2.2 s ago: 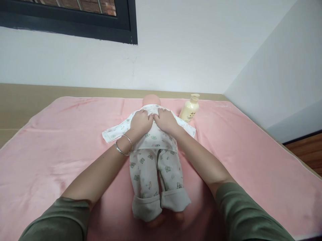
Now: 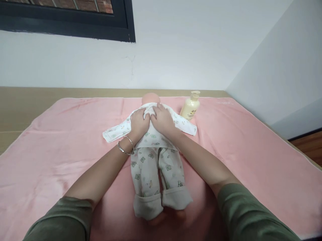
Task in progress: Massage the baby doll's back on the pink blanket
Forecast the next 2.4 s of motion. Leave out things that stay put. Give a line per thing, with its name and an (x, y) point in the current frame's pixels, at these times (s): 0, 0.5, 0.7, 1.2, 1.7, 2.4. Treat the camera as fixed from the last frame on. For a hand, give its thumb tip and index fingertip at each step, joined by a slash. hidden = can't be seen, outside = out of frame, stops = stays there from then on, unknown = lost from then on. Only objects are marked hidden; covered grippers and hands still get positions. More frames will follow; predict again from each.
right hand: (154, 112)/(152, 106) (158, 105)/(154, 93) (166, 100)/(163, 88) (193, 83)/(195, 68) (185, 90)/(190, 82) (183, 89)/(185, 87)

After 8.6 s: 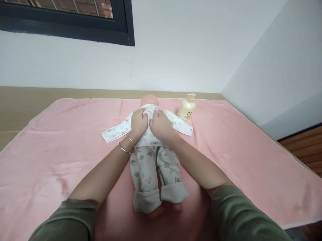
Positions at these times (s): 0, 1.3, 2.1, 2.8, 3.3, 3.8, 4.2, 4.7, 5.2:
left hand: (145, 113)/(147, 109) (146, 114)/(147, 109) (148, 115)/(148, 110) (146, 113)/(148, 110) (148, 117)/(149, 113) (150, 117)/(150, 112) (146, 112)/(148, 111) (147, 115)/(148, 118) (146, 113)/(146, 111)
right hand: (150, 119)/(153, 110) (153, 112)/(152, 105) (153, 113)/(156, 110) (152, 116)/(156, 110) (154, 113)/(158, 108) (154, 112)/(155, 110) (150, 118)/(153, 110) (153, 115)/(155, 115) (151, 111)/(155, 111)

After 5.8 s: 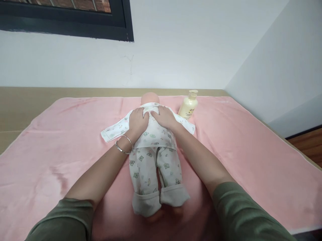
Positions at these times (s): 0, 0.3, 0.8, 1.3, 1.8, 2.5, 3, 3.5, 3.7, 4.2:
left hand: (146, 112)/(146, 109) (146, 112)/(146, 109) (146, 112)/(145, 109) (149, 115)/(152, 115) (146, 111)/(147, 110) (147, 114)/(146, 113) (145, 112)/(147, 112) (144, 112)/(145, 115) stops
right hand: (151, 110)/(156, 109) (151, 110)/(155, 109) (151, 110)/(155, 109) (152, 111)/(156, 108) (153, 112)/(156, 110) (153, 111)/(155, 109) (151, 117)/(152, 112) (151, 117)/(153, 112) (153, 113)/(154, 114) (152, 117)/(153, 120)

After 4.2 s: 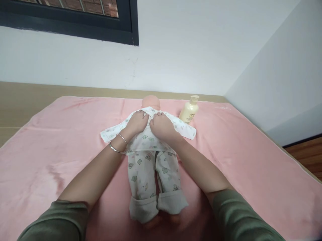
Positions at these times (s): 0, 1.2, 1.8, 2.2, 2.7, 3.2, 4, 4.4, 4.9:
left hand: (146, 115)/(147, 118) (148, 121)/(149, 124) (147, 115)/(147, 111) (147, 115)/(147, 111) (150, 118)/(149, 117) (148, 116)/(148, 118) (150, 119)/(150, 119) stops
right hand: (153, 120)/(153, 123) (154, 112)/(157, 113) (153, 113)/(156, 111) (153, 113)/(156, 112) (153, 113)/(156, 112) (154, 117)/(154, 116) (155, 113)/(155, 112) (153, 120)/(152, 121) (154, 115)/(156, 113)

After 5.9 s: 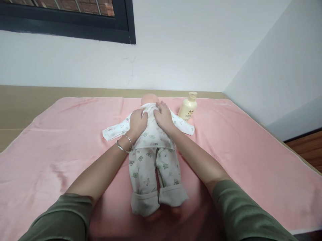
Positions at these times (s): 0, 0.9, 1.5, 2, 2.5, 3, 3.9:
left hand: (145, 112)/(148, 114) (145, 112)/(148, 116) (145, 113)/(148, 116) (146, 113)/(148, 116) (151, 109)/(156, 104) (180, 84)/(191, 86) (156, 97)/(170, 96)
right hand: (156, 109)/(154, 102) (151, 114)/(147, 108) (150, 113)/(148, 106) (151, 113)/(148, 104) (183, 85)/(175, 97) (188, 90)/(186, 88) (181, 93)/(186, 90)

